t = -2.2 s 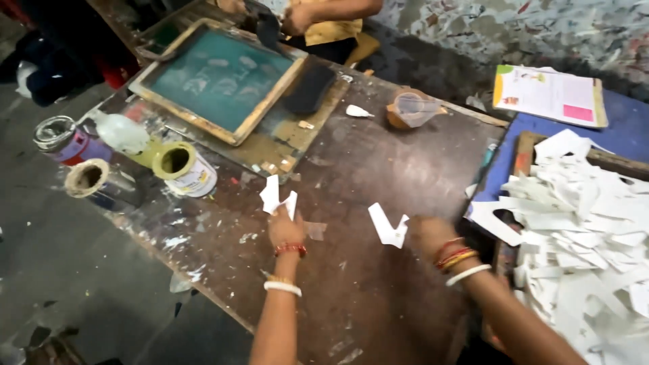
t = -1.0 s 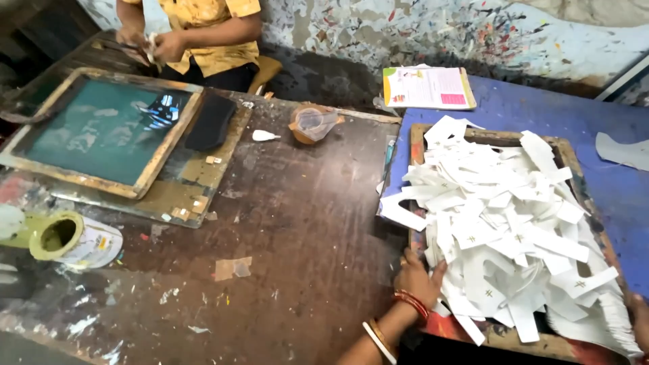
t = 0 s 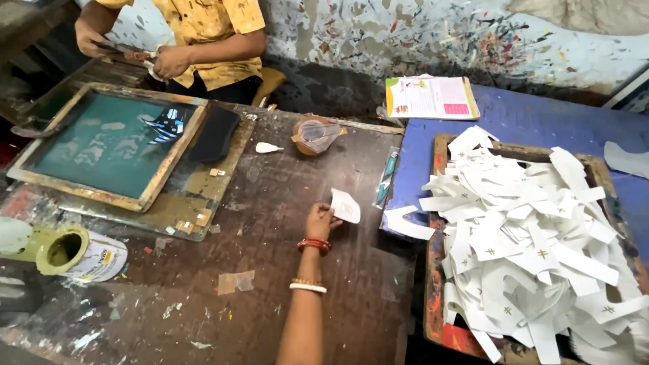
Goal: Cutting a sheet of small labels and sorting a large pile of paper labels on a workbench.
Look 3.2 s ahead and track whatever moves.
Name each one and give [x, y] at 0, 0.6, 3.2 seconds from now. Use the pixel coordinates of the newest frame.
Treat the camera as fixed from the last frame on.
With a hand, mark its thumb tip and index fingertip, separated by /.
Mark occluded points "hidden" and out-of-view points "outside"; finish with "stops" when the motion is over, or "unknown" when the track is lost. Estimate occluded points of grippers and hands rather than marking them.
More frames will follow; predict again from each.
wooden frame tray heaped with white labels: [527, 248] [527, 248] outside
rounded white label with red stamp: [345, 207] [329, 220] [329, 220]
V-shaped white label: [406, 222] [394, 235] hidden
left hand: [334, 210]/[331, 207] [310, 268]/[307, 262] outside
right hand: [581, 260]/[578, 239] [420, 230]/[414, 227] outside

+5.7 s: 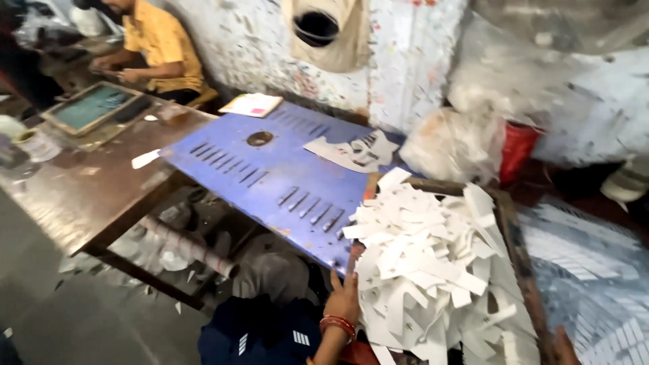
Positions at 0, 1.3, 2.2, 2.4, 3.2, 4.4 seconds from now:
wooden frame tray heaped with white labels: [441, 274] [442, 264] [422, 261] [413, 239] stops
pile of clear sheets with white stripes: [593, 284] [634, 256] [541, 228] stops
small stack of white labels: hidden hidden hidden hidden [368, 293] [357, 271]
left hand: [353, 286]/[350, 271] [345, 283]/[341, 287] [329, 305]/[331, 309] [323, 296]/[321, 295] [356, 284]/[370, 287] [363, 274]/[382, 282]

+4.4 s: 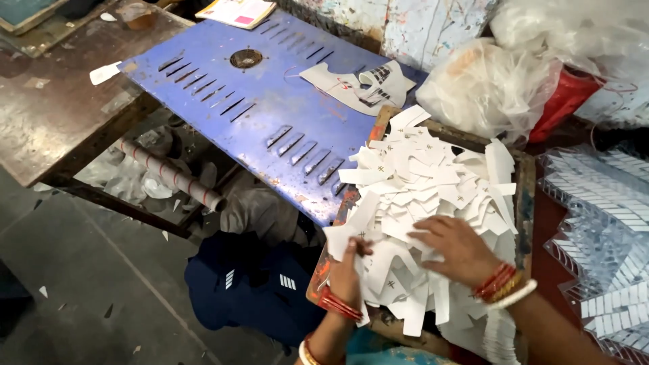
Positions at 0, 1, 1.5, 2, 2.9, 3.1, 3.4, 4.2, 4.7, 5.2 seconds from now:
small stack of white labels: [347, 235] [345, 238] [304, 231] [290, 235] [324, 235] [345, 237] [327, 249] [316, 225] [357, 226] [339, 223]
left hand: [353, 241]/[373, 249] [358, 241]/[362, 243] [316, 238]/[325, 234] [309, 240]/[319, 243] [335, 240]/[341, 240] [357, 247]/[362, 247] [342, 254]/[350, 252] [332, 229]/[339, 225] [376, 242]/[383, 240] [355, 229]/[356, 232]
right hand: [416, 260]/[409, 240] [385, 230]/[390, 225] [406, 255]/[401, 238] [362, 230]/[338, 210] [413, 211]/[398, 210] [431, 199]/[433, 186] [445, 194]/[448, 180] [456, 200]/[448, 191] [422, 217]/[404, 194] [435, 233]/[424, 213]

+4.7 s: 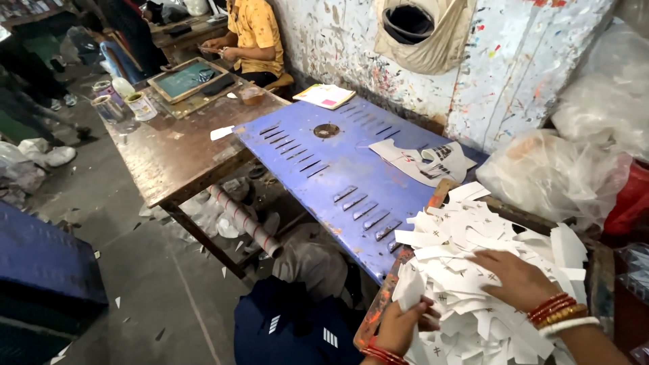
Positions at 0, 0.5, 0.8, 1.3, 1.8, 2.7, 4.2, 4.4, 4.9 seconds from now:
small stack of white labels: [409, 289] [391, 284] [394, 282] [387, 275] [367, 267] [392, 283] [398, 264] [393, 272] [407, 279]
left hand: [427, 309]/[435, 308] [406, 291]/[407, 296] [410, 291]/[410, 296] [404, 283]/[406, 293] [379, 272]/[385, 274] [409, 289]/[412, 295] [408, 275]/[413, 276] [409, 279]/[415, 281] [435, 299]/[440, 295]
right hand: [476, 289]/[457, 262] [491, 311]/[480, 289] [490, 314]/[479, 285] [486, 293]/[480, 281] [488, 282]/[485, 268] [483, 296]/[482, 281] [459, 238]/[457, 217] [475, 240]/[475, 232] [450, 257]/[448, 252]

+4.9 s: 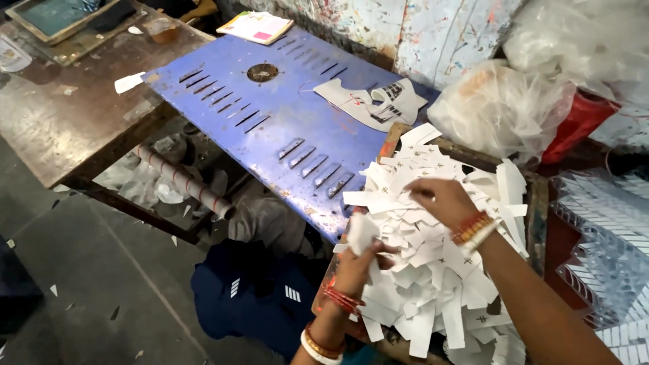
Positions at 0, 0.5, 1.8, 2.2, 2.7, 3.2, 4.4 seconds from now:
small stack of white labels: [361, 233] [350, 245] [358, 275] [303, 255] [314, 245] [285, 252] [334, 256]
left hand: [390, 251]/[395, 246] [372, 250]/[374, 249] [354, 280]/[362, 280] [320, 261]/[323, 257] [339, 271]/[340, 263] [299, 256]/[304, 257] [355, 263]/[354, 261]
right hand: [405, 207]/[402, 201] [433, 183]/[431, 175] [386, 288]/[387, 279] [380, 263]/[368, 243] [373, 282]/[361, 264] [382, 268]/[358, 262] [480, 260]/[491, 241]

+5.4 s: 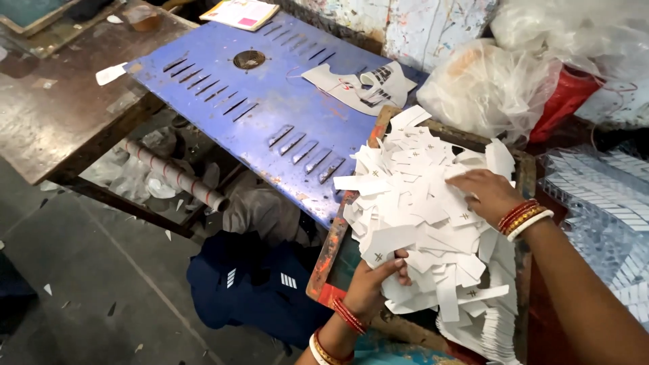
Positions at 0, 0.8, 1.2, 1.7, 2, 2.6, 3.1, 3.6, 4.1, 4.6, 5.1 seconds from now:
small stack of white labels: [387, 246] [373, 243] [358, 244] [354, 243] [366, 243] [329, 227] [346, 231] [349, 237] [372, 246] [335, 250] [361, 256]
left hand: [399, 263]/[405, 257] [388, 250]/[392, 248] [381, 249]/[382, 249] [378, 246]/[383, 246] [383, 248]/[385, 244] [351, 232]/[352, 227] [376, 250]/[379, 246] [374, 248]/[375, 243] [384, 253]/[387, 248] [356, 252]/[357, 249] [380, 258]/[385, 253]
right hand: [465, 199]/[449, 177] [410, 250]/[406, 244] [473, 200]/[468, 191] [432, 229]/[424, 214] [422, 233]/[418, 225] [453, 237]/[462, 227] [414, 228]/[405, 212] [417, 250]/[414, 239] [409, 248]/[405, 239] [441, 238]/[447, 236] [402, 254]/[411, 245]

